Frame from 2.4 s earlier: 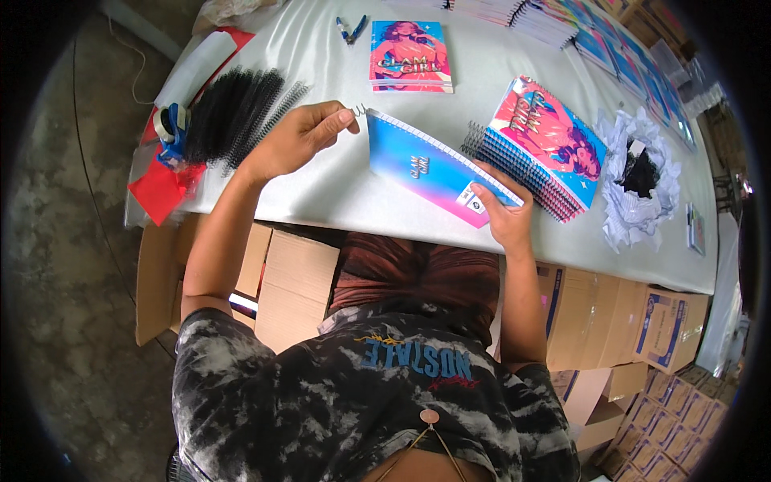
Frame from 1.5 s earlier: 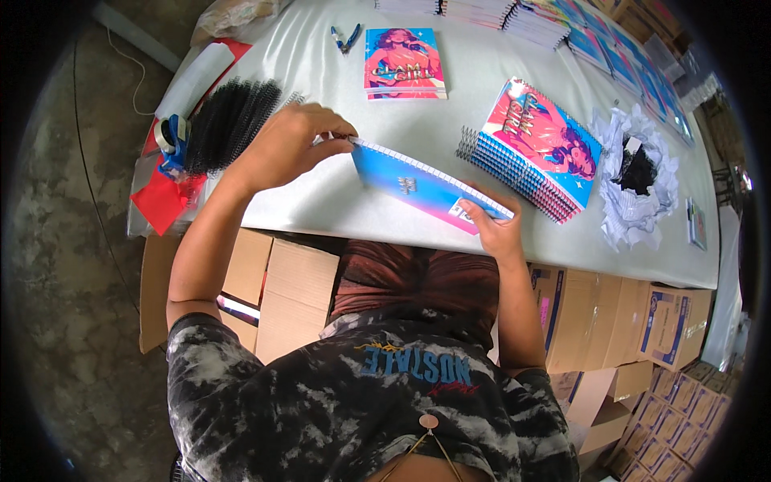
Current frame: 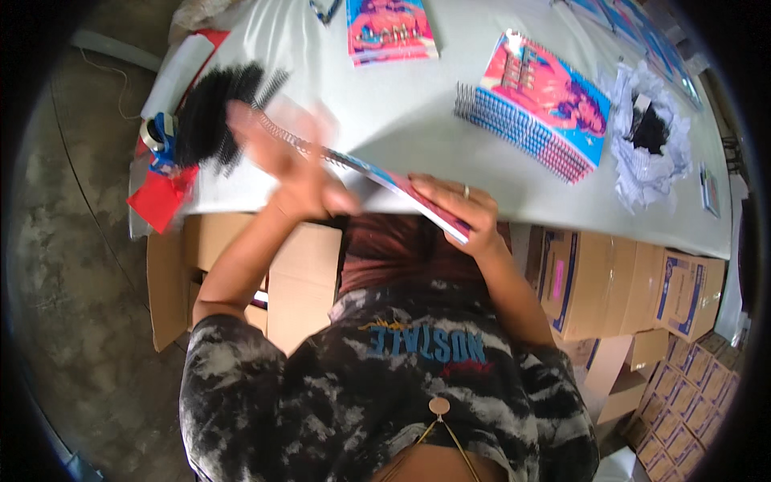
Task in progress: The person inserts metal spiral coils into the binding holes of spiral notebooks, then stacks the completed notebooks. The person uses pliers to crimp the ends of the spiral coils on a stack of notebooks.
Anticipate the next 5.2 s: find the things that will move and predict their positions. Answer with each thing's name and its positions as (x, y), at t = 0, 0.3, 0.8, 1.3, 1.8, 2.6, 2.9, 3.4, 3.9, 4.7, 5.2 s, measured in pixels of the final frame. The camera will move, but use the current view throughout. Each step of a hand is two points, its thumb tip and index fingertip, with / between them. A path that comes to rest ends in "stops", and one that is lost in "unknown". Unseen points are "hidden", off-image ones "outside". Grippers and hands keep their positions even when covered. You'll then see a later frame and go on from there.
pink and blue Glam Girl notebook: (392, 188) (396, 187) (396, 178) (387, 180) (384, 145) (398, 206) (390, 191) (594, 34) (566, 89) (548, 86) (548, 86)
black spiral coil: (295, 142) (316, 149) (324, 130) (339, 144) (361, 127) (437, 146) (434, 154) (542, 41) (537, 120) (526, 117) (537, 118)
left hand: (361, 201)/(299, 116) (386, 233)/(357, 160) (407, 241)/(389, 159) (421, 227)/(366, 116) (422, 274)/(429, 196) (355, 150)/(363, 134) (357, 146)/(357, 137) (469, 21)/outside (524, 75)/(509, 51) (468, 53)/(463, 77) outside
right hand: (424, 209)/(418, 183) (422, 209)/(416, 184) (423, 193)/(411, 173) (411, 196)/(400, 169) (416, 183)/(415, 151) (394, 145)/(390, 136) (385, 159)/(394, 139) (632, 121)/(656, 132) (581, 149)/(595, 144) (587, 137)/(599, 137) (512, 451)/(469, 451)

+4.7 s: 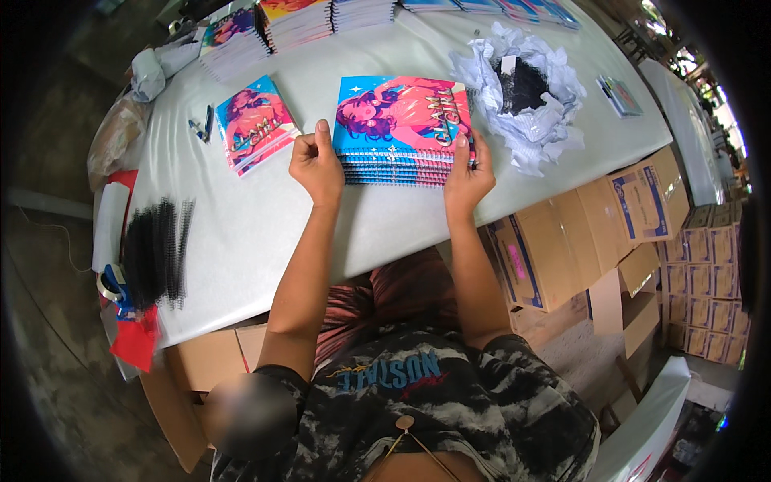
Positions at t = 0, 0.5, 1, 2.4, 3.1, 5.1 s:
pink and blue Glam Girl notebook: (257, 119) (257, 119) (257, 119) (248, 122) (254, 208) (304, 229)
black spiral coil: (395, 152) (376, 163) stops
left hand: (320, 124)/(327, 145) outside outside (320, 394)/(297, 345) (217, 257)/(182, 249) (227, 231)/(222, 211)
right hand: (460, 137)/(474, 130) (467, 459)/(417, 470) outside (251, 156)/(243, 149) (325, 174)/(320, 168) (346, 218)/(334, 203)

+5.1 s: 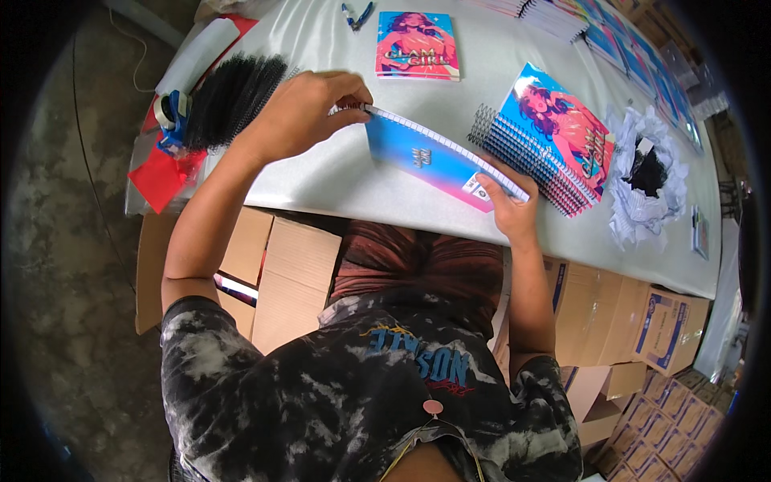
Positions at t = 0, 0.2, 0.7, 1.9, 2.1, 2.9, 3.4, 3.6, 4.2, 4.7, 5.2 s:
pink and blue Glam Girl notebook: (438, 161) (435, 171) (426, 174) (407, 179) (393, 188) (387, 178) (364, 157) (372, 146) (417, 208) (481, 178) (566, 123)
black spiral coil: (335, 111) (357, 119) (329, 110) (336, 119) (356, 164) (366, 153) (360, 144) (378, 137) (455, 170) (533, 166) (584, 100)
left hand: (359, 116)/(364, 94) (360, 120)/(365, 101) (381, 227)/(387, 165) (403, 236)/(392, 159) (396, 222)/(369, 140) (410, 281)/(422, 230) (430, 262)/(423, 169) (451, 229)/(453, 160) (396, 157)/(403, 147) (449, 162)/(450, 149) (514, 86)/(506, 88)
right hand: (478, 177)/(475, 158) (474, 190)/(468, 166) (469, 192)/(460, 172) (436, 200)/(432, 178) (427, 203)/(420, 177) (422, 196)/(417, 167) (405, 200)/(406, 168) (414, 201)/(417, 161) (425, 169)/(428, 160) (519, 169)/(545, 155) (600, 182)/(599, 168)

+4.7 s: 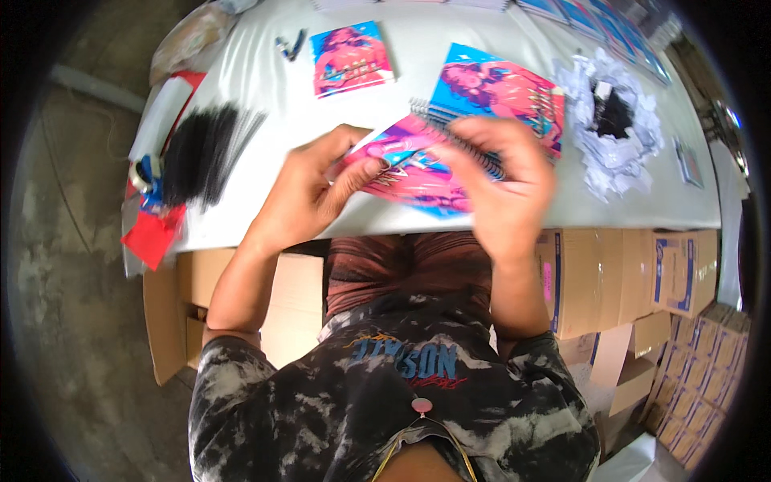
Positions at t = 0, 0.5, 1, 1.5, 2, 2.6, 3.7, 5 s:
pink and blue Glam Girl notebook: (410, 169) (509, 91) (503, 95) stops
pink and blue Glam Girl notebook: (351, 57) (351, 57) (354, 54) (357, 181) (381, 173) (376, 178) (376, 175) (352, 224)
black spiral coil: (464, 142) (524, 62) stops
black spiral coil: hidden hidden hidden hidden hidden (227, 153) (259, 162) (276, 197)
left hand: (377, 163)/(376, 151) (446, 70)/(441, 75) (369, 67)/(367, 51) (346, 229)/(357, 214) (336, 190)/(336, 173) (231, 142)/(223, 142) (284, 165)/(285, 140) (304, 219)/(247, 157)
right hand: (443, 149)/(464, 128) (561, 139)/(559, 126) (561, 168)/(570, 169) (372, 214)/(352, 188) (410, 187)/(412, 174) (413, 183)/(405, 161) (416, 177)/(407, 158) (380, 235)/(366, 218)

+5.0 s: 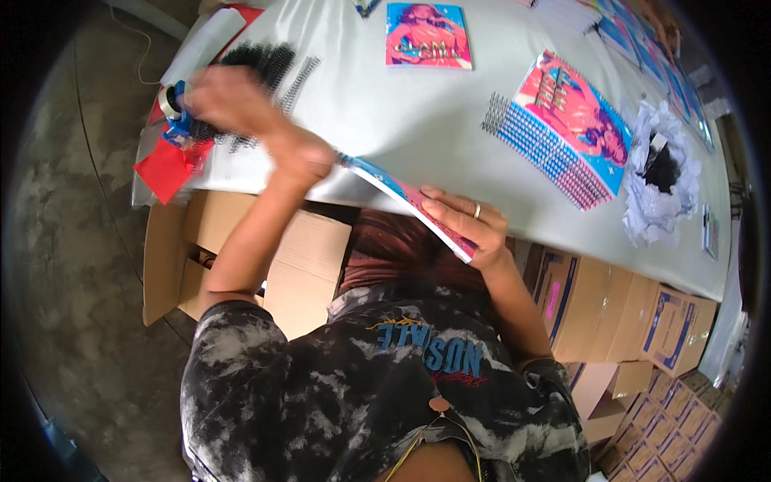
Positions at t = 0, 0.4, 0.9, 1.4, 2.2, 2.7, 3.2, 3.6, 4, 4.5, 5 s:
pink and blue Glam Girl notebook: (405, 201) (420, 195) (400, 202) (401, 172) (395, 142) (440, 226) (446, 200) (571, 115) (587, 106) (577, 116) (578, 116)
black spiral coil: (331, 153) (332, 124) (357, 171) (360, 144) (394, 129) (483, 170) (487, 186) (603, 197) (560, 140) (559, 144) (554, 138)
left hand: (355, 183)/(309, 102) (404, 250)/(394, 171) (415, 216)/(373, 120) (421, 261)/(414, 175) (450, 262)/(462, 184) (419, 139)/(425, 136) (419, 165)/(431, 159) (462, 76)/(442, 38) (584, 40)/outside (514, 68)/(504, 87) (432, 58)/(434, 35)
right hand: (433, 221)/(428, 201) (448, 206)/(448, 185) (424, 218)/(420, 196) (440, 203)/(435, 181) (430, 188)/(436, 153) (446, 164)/(446, 155) (447, 177)/(465, 170) (651, 174)/(669, 171) (619, 173)/(626, 189) (604, 178)/(615, 173) (589, 214)/(622, 225)

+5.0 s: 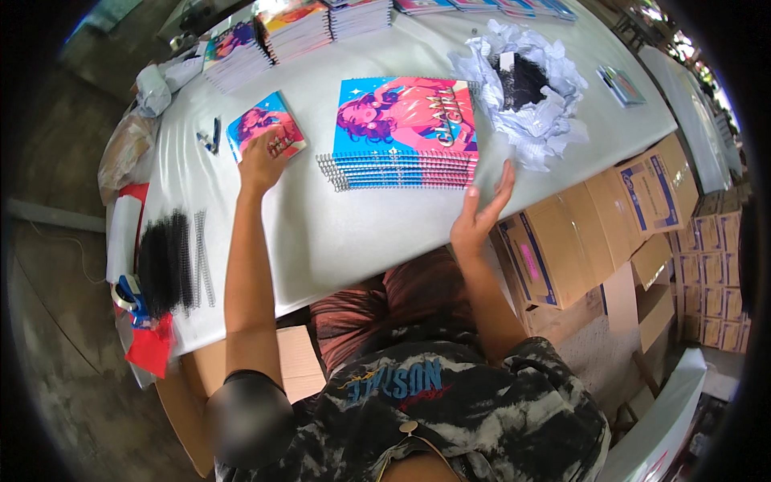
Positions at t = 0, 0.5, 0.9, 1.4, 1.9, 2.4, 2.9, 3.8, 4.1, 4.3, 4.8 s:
pink and blue Glam Girl notebook: (265, 129) (286, 222) (302, 267) (333, 246) (326, 242) (322, 228) (323, 231) (321, 243) (325, 245) (328, 250) (326, 270)
black spiral coil: hidden hidden hidden hidden (178, 254) (226, 248) (216, 243) (209, 275) (212, 257) (210, 223) (212, 254)
left hand: (280, 153)/(271, 132) (301, 258)/(296, 239) (263, 319)/(238, 278) (303, 264)/(299, 249) (175, 241)/(170, 245) (231, 238)/(242, 246) (244, 233)/(240, 222) (251, 233)/(240, 218) (259, 250)/(254, 224) (302, 262)/(270, 221) (302, 290)/(214, 257)
right hand: (473, 188)/(513, 170) (337, 291)/(313, 271) (353, 271)/(346, 267) (369, 249)/(364, 228) (372, 234)/(361, 216) (371, 219)/(360, 202) (371, 223)/(360, 207) (369, 237)/(352, 223) (369, 237)/(355, 225) (376, 242)/(356, 229) (362, 269)/(347, 254)

